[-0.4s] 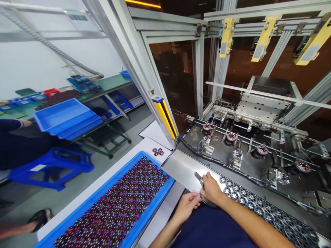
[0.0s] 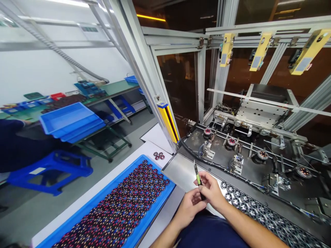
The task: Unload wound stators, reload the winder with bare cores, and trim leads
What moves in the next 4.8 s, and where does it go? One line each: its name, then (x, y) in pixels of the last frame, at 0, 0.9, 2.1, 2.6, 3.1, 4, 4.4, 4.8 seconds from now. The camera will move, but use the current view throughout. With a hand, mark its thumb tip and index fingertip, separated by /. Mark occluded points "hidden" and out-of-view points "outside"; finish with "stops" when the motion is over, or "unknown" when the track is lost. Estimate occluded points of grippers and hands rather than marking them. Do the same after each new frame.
green-handled wire cutters: (198, 178) (205, 166) hidden hidden (199, 136) (221, 150) (223, 149) (224, 149)
left hand: (208, 203)/(208, 193) (200, 197)/(201, 199) (200, 185)/(201, 185) (199, 184)/(200, 184) (200, 183)/(200, 184) (202, 185)/(201, 184) stops
right hand: (198, 188)/(196, 177) (209, 168)/(198, 166) unknown

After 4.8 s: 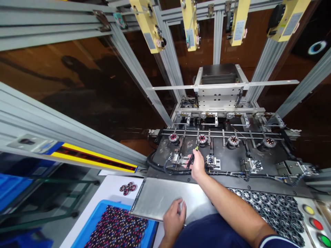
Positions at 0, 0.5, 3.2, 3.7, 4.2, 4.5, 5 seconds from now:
green-handled wire cutters: (197, 149) (218, 172) (270, 157) (274, 168) (192, 198) (189, 200) (197, 196)
right hand: (193, 149)/(193, 151) (221, 180)/(212, 172) (277, 160)/(270, 157) (290, 174)/(276, 168) (193, 218)/(192, 200) (186, 220)/(191, 197) (202, 206)/(197, 196)

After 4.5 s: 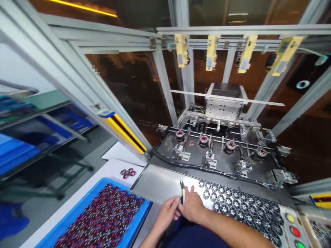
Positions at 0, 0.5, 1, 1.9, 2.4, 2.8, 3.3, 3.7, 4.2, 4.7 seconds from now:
green-handled wire cutters: (183, 193) (190, 191) stops
red-wound stator: (180, 134) (180, 134) (179, 134) (180, 136) (180, 136) (180, 132) (190, 161) (200, 176) (192, 179) (162, 184)
red-wound stator: (204, 139) (204, 139) (203, 140) (204, 140) (203, 139) (202, 135) (222, 165) (237, 181) (220, 187) (169, 186)
left hand: (181, 197)/(184, 202) (172, 195)/(175, 195) (180, 134)/(180, 130) unknown
right hand: (179, 205)/(186, 188) (196, 191)/(192, 184) (208, 144)/(203, 138) (206, 144)/(203, 141) (203, 143)/(203, 141) (203, 140)/(204, 142) (221, 171)/(220, 167) (235, 186)/(238, 182) (218, 192)/(220, 185) (170, 190)/(168, 186)

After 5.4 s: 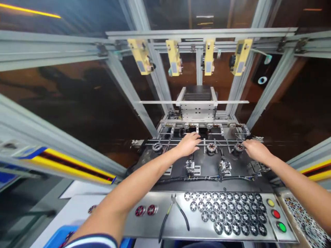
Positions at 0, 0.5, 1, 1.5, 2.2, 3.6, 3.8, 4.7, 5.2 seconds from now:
copper-wound stator: (212, 146) (211, 148) (211, 148) (219, 151) (216, 159) (203, 167) (194, 175) (175, 201) (172, 208)
copper-wound stator: (239, 147) (240, 147) (239, 148) (239, 148) (239, 147) (238, 149) (231, 176) (218, 214) (212, 222)
left hand: (197, 150)/(201, 145) (209, 151)/(211, 147) (212, 150)/(212, 147) (217, 157)/(218, 154) (212, 167)/(210, 160) (200, 174)/(195, 165) (190, 181)/(183, 173) (174, 203)/(164, 198) (173, 208)/(161, 204)
right hand: (246, 149)/(241, 148) (244, 152)/(238, 147) (242, 152)/(237, 150) (242, 153)/(238, 150) (241, 151)/(240, 151) (238, 152)/(233, 151) (229, 180)/(228, 178) (222, 208)/(227, 210) (218, 212)/(222, 214)

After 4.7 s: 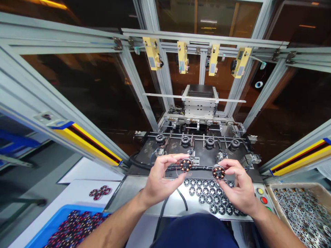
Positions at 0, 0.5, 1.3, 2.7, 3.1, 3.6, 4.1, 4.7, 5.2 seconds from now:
red-wound stator: (147, 192) (147, 192) (147, 192) (147, 192) (147, 192) (147, 192) (147, 192) (144, 191) (139, 194)
copper-wound stator: (186, 165) (185, 169) (126, 207) (134, 205) stops
copper-wound stator: (218, 172) (215, 176) (168, 199) (153, 204) stops
black marker pen: hidden hidden hidden (117, 189) (166, 217) (171, 237) (190, 212) (193, 218) (191, 218)
black marker cap: hidden hidden hidden hidden (146, 232) (155, 246) (118, 221) (136, 192) (117, 202)
left hand: (182, 172)/(177, 162) (181, 175)/(175, 167) (130, 207)/(118, 205) (119, 191)/(115, 188) (152, 232)/(155, 230) outside (129, 212)/(132, 217) (144, 189)/(141, 187) (135, 202)/(121, 203)
right hand: (220, 178)/(225, 175) (217, 180)/(221, 178) (168, 201)/(167, 199) (174, 204)/(171, 205) (157, 228)/(151, 225) outside (185, 215)/(180, 213) (186, 220)/(184, 215) (177, 218)/(172, 216)

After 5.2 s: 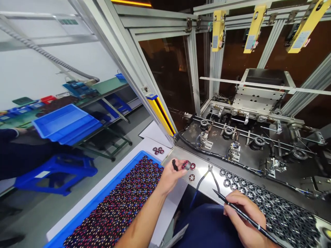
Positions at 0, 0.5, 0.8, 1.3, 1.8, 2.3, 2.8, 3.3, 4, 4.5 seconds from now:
red-wound stator: (187, 165) (199, 192) (199, 194) (183, 160) stops
red-wound stator: (193, 166) (193, 166) (193, 166) (193, 166) (193, 165) (191, 166) (197, 168) (209, 178) (211, 183) (196, 162)
black marker pen: (246, 217) (238, 220) (238, 220) (247, 223) (251, 218) (254, 217) (255, 215) (254, 210) (249, 210) (256, 214)
black marker cap: (175, 165) (185, 182) (186, 183) (177, 159) hidden hidden hidden (198, 173) (199, 176) hidden
left hand: (187, 171)/(177, 167) (196, 204)/(187, 186) (197, 207)/(188, 189) (185, 157)/(183, 156) (197, 167)/(194, 165) (195, 168)/(193, 166) (203, 170)/(200, 169) (208, 184)/(199, 174) (209, 193)/(200, 179) (201, 160)/(199, 160)
right hand: (228, 207)/(226, 203) (222, 211)/(216, 207) (222, 212)/(216, 210) (233, 215)/(230, 214) (235, 208)/(233, 207) (236, 205)/(234, 205) (237, 203)/(235, 203) (235, 200)/(234, 197) (232, 199)/(230, 198) (238, 202)/(235, 199)

